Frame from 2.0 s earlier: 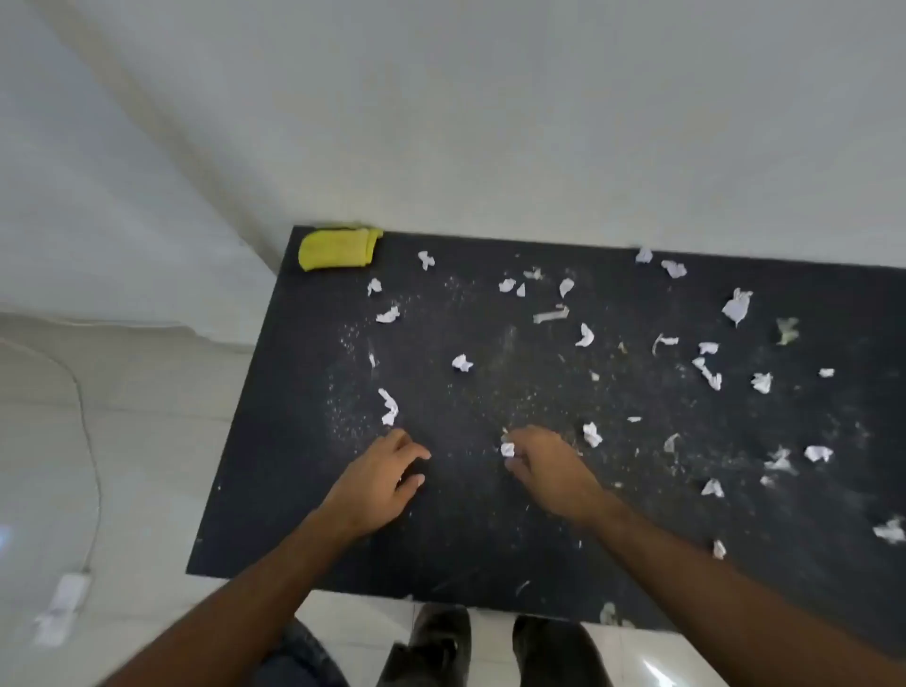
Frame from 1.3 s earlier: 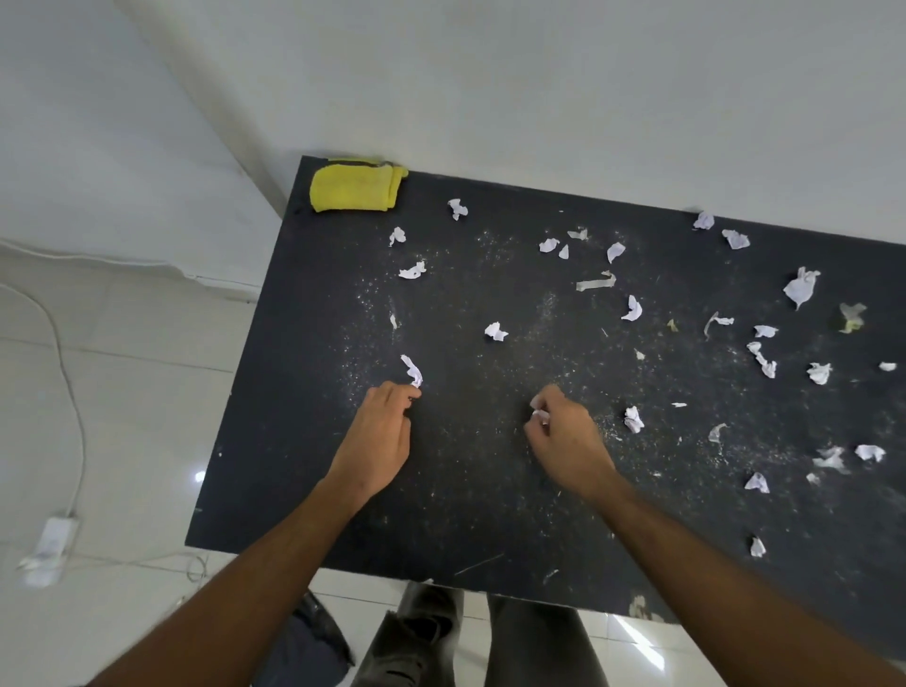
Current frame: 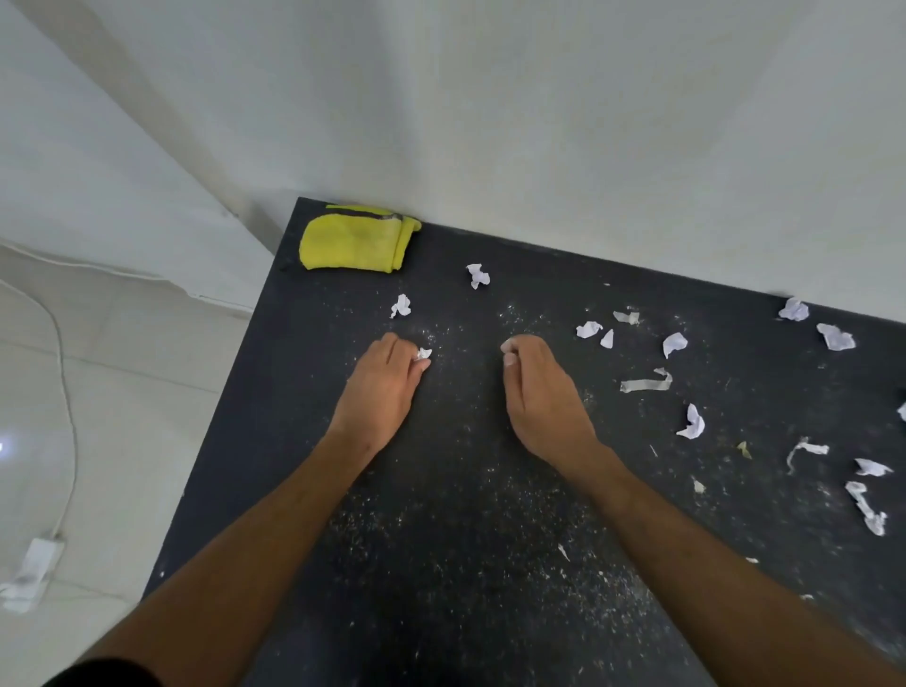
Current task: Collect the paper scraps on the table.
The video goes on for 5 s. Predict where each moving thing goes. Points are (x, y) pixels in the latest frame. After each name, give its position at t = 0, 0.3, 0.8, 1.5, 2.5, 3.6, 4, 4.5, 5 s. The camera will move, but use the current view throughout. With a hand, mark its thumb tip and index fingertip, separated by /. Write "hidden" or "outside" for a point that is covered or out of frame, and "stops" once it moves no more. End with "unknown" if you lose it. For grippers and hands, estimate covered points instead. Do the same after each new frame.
crumpled white paper scrap: (423, 354) (395, 342) hidden hidden hidden hidden hidden hidden hidden
crumpled white paper scrap: (589, 330) (589, 330) (589, 330) (589, 330) (684, 346) hidden hidden hidden hidden
crumpled white paper scrap: (674, 343) (674, 343) (674, 343) (674, 343) (788, 384) hidden hidden hidden hidden
left hand: (419, 359)/(408, 363) (391, 348)/(384, 354) (421, 307)/(412, 293) (539, 316)/(539, 325) (678, 347)/(681, 352) outside (787, 449)/(790, 440) (626, 431)/(590, 379) (626, 430)/(589, 381)
right hand: (511, 356)/(506, 361) (472, 268)/(489, 250) (508, 300)/(514, 318) (621, 345)/(618, 358) (800, 383)/(787, 384) outside (867, 448)/(852, 442) (675, 375)/(663, 367) (695, 384)/(691, 383)

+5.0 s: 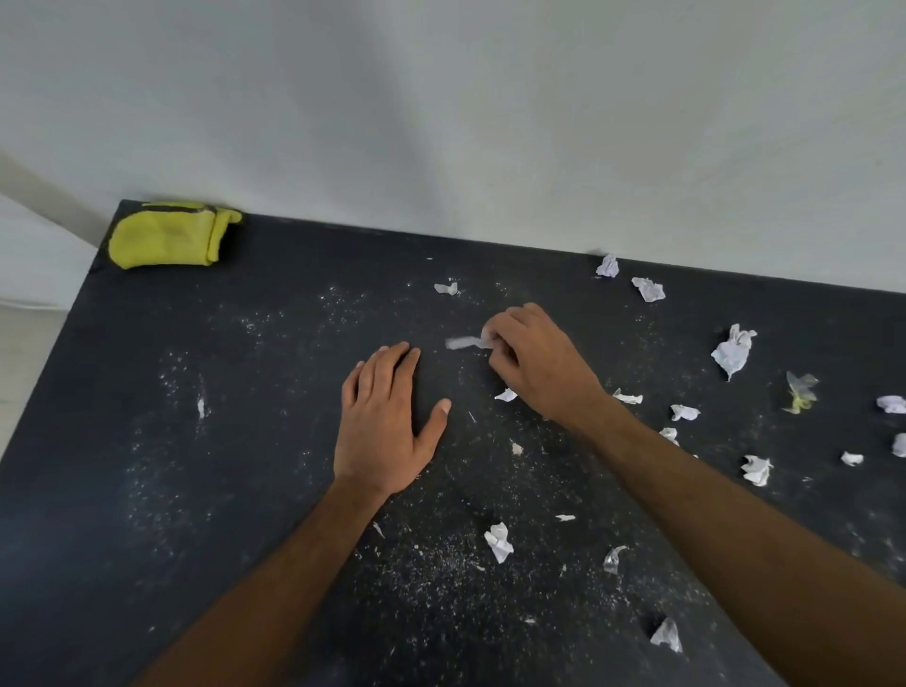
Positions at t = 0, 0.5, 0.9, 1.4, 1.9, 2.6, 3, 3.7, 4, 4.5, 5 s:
grey paper strip: (467, 343) (536, 315) (543, 346) hidden hidden hidden hidden hidden hidden hidden hidden
curved white paper scrap: (505, 395) (505, 395) (505, 395) (516, 378) (528, 361) hidden hidden hidden hidden hidden hidden
thin paper scrap with tail: (627, 398) (627, 398) (627, 398) (627, 398) (627, 398) (627, 398) (627, 398) (646, 379) (698, 373) (711, 355) (714, 343)
crumpled white paper scrap: (607, 266) (607, 266) (607, 266) (607, 266) (607, 266) (607, 266) (607, 266) (607, 266) (607, 266) (606, 274) (629, 298)
crumpled white paper scrap: (498, 541) (498, 541) (498, 541) (498, 541) (484, 515) (544, 422) (563, 421) (599, 419) (605, 372) hidden hidden
left hand: (441, 398)/(409, 354) (454, 308)/(446, 275) (451, 309)/(452, 314) (520, 529)/(500, 476) (501, 503)/(482, 508) (570, 413)/(561, 378) (573, 407)/(564, 412) (626, 410)/(611, 382) (636, 362)/(616, 338) (626, 270)/(609, 277) (636, 290)/(637, 273)
right hand: (499, 344)/(495, 344) (532, 316)/(534, 308) (563, 330)/(543, 338) (503, 390)/(504, 364) (522, 367)/(531, 366) (680, 353)/(668, 376) (692, 375)/(668, 371) (674, 387)/(675, 400) (725, 380)/(725, 399) (736, 363)/(732, 382) (740, 358)/(740, 355)

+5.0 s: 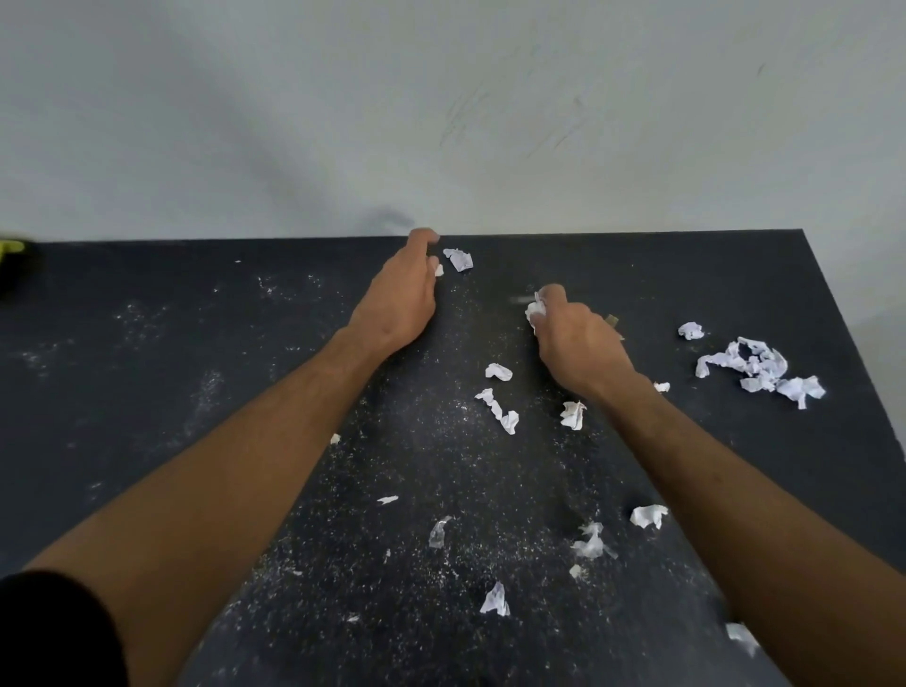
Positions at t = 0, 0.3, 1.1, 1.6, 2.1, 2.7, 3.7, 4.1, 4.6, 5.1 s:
crumpled white paper scrap: (495, 599) (495, 599) (495, 599) (495, 599) (492, 599) (442, 598) hidden hidden hidden hidden
greyish crumpled scrap: (589, 541) (589, 541) (589, 541) (589, 541) (589, 541) (589, 541) (608, 509) (622, 557) hidden hidden
crumpled white paper scrap: (742, 636) (742, 636) (742, 636) (742, 636) (742, 636) (742, 636) (742, 636) (742, 636) (721, 616) (737, 603)
left hand: (430, 258)/(436, 243) (454, 261)/(452, 258) (737, 373)/(735, 367) (706, 403)/(737, 386) (510, 598)/(529, 582) (451, 615)/(462, 603) (447, 541)/(434, 501) (436, 525)/(428, 516) (461, 533)/(459, 546) (564, 542)/(573, 555)
right hand: (539, 308)/(546, 307) (553, 308)/(559, 319) (817, 398)/(810, 403) (780, 457)/(776, 430) outside/(510, 677) (597, 643)/(575, 616) (626, 511)/(606, 518) (642, 564)/(622, 573) (718, 620)/(718, 654) (740, 634)/(749, 621)

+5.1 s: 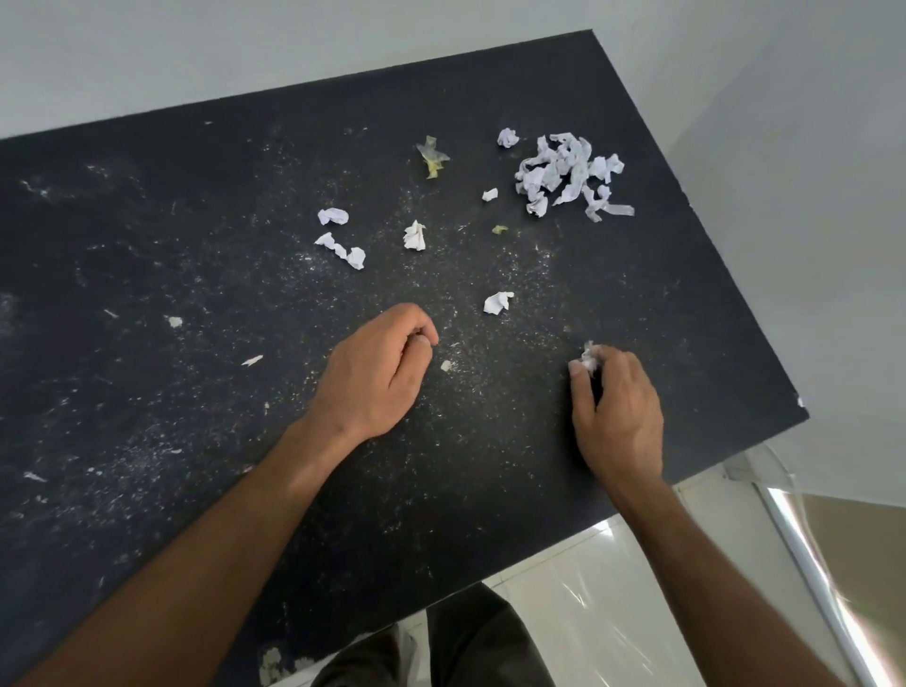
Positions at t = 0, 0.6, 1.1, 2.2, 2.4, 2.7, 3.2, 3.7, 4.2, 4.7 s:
yellow-green scrap: (432, 157) (432, 157) (432, 157) (432, 157) (432, 157) (432, 157) (432, 157) (432, 157) (432, 157) (472, 161)
twisted white paper scrap: (341, 251) (341, 251) (345, 246) (282, 236) (297, 213) hidden hidden hidden hidden hidden
crumpled white paper scrap: (415, 235) (415, 235) (415, 235) (361, 253) hidden hidden hidden hidden hidden hidden
left hand: (419, 333)/(431, 342) (353, 267)/(329, 245) (332, 255)/(320, 246) (270, 232)/(277, 206) (283, 209)/(302, 199) (339, 211)/(332, 212) (395, 157)/(410, 144) (565, 162)/(573, 123) (494, 180)/(427, 125) (462, 153)/(467, 156)
right hand: (580, 363)/(589, 356) (500, 292)/(511, 275) (475, 244)/(470, 245) (358, 249)/(363, 237) (373, 252)/(369, 251) (377, 236)/(373, 246) (505, 164)/(495, 171) (609, 130)/(597, 122) (595, 166)/(610, 109) (594, 162)/(605, 119)

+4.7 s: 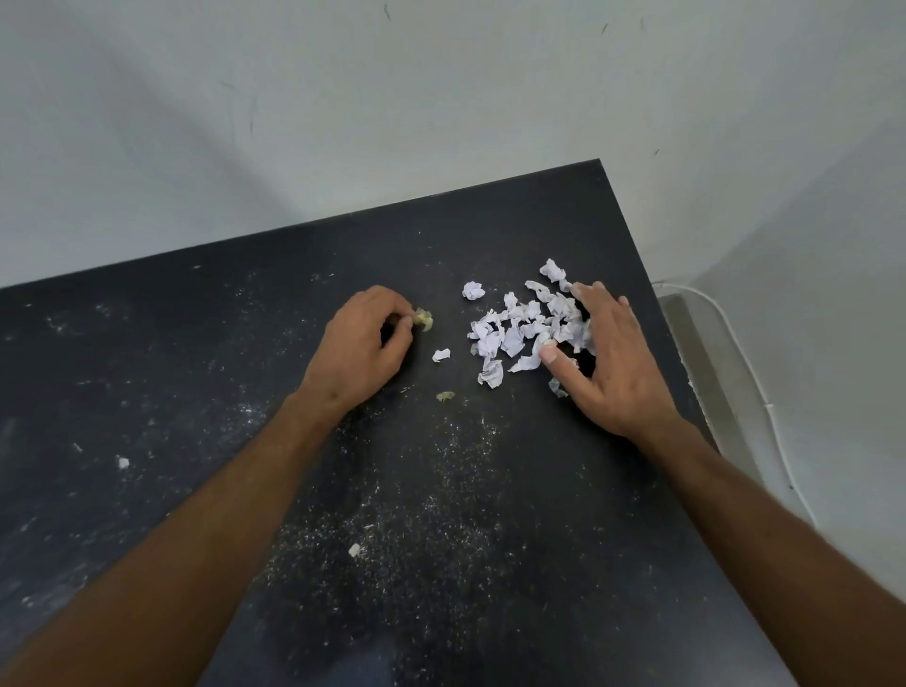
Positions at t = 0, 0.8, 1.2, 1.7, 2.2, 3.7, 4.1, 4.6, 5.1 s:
yellow-green scrap: (422, 320) (445, 343) (457, 354) (466, 362) hidden hidden hidden hidden hidden
bunch of paper scraps: (528, 329) (528, 329) (528, 329) (530, 325) (576, 311) (549, 323) (558, 340) (639, 306) (681, 321)
left hand: (406, 318)/(414, 319) (437, 384)/(441, 389) (445, 355)/(448, 347) (484, 299)/(485, 276) (582, 342)/(563, 274) (542, 308)/(528, 322) (543, 304)/(526, 338) (531, 317)/(524, 340) (509, 295)/(529, 338)
right hand: (547, 342)/(577, 282) (545, 339)/(581, 283) (543, 341)/(582, 283) (544, 338)/(585, 281) (549, 337)/(602, 257) (549, 331)/(550, 307) (554, 331)/(575, 348) (642, 291)/(645, 337) (673, 315)/(684, 339)

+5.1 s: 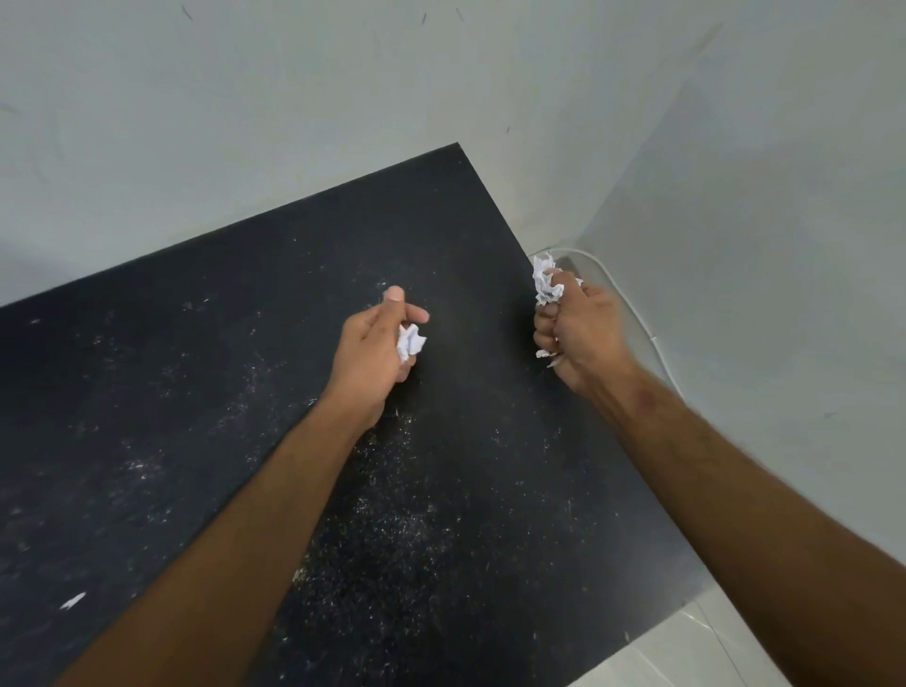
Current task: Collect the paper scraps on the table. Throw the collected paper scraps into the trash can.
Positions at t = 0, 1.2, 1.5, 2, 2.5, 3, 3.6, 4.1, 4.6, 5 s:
bunch of paper scraps: (548, 282) (607, 254) (531, 285) (490, 331) (490, 335) (490, 335) (490, 335) (490, 335) hidden hidden
left hand: (394, 287)/(422, 324) (579, 234)/(600, 246) (514, 286)/(529, 292) (486, 318)/(489, 324) (486, 320)/(494, 326) (497, 319)/(500, 320) (565, 287)/(534, 260) (597, 283)/(558, 216) (301, 507)/(243, 437) (332, 452)/(285, 402)
right hand: (544, 278)/(555, 297) (632, 234)/(640, 247) (552, 264)/(554, 276) (507, 301)/(497, 311) (504, 303)/(498, 308) (510, 312)/(507, 308) (560, 258)/(547, 263) (649, 217)/(611, 199) (423, 388)/(417, 356) (378, 360)/(380, 351)

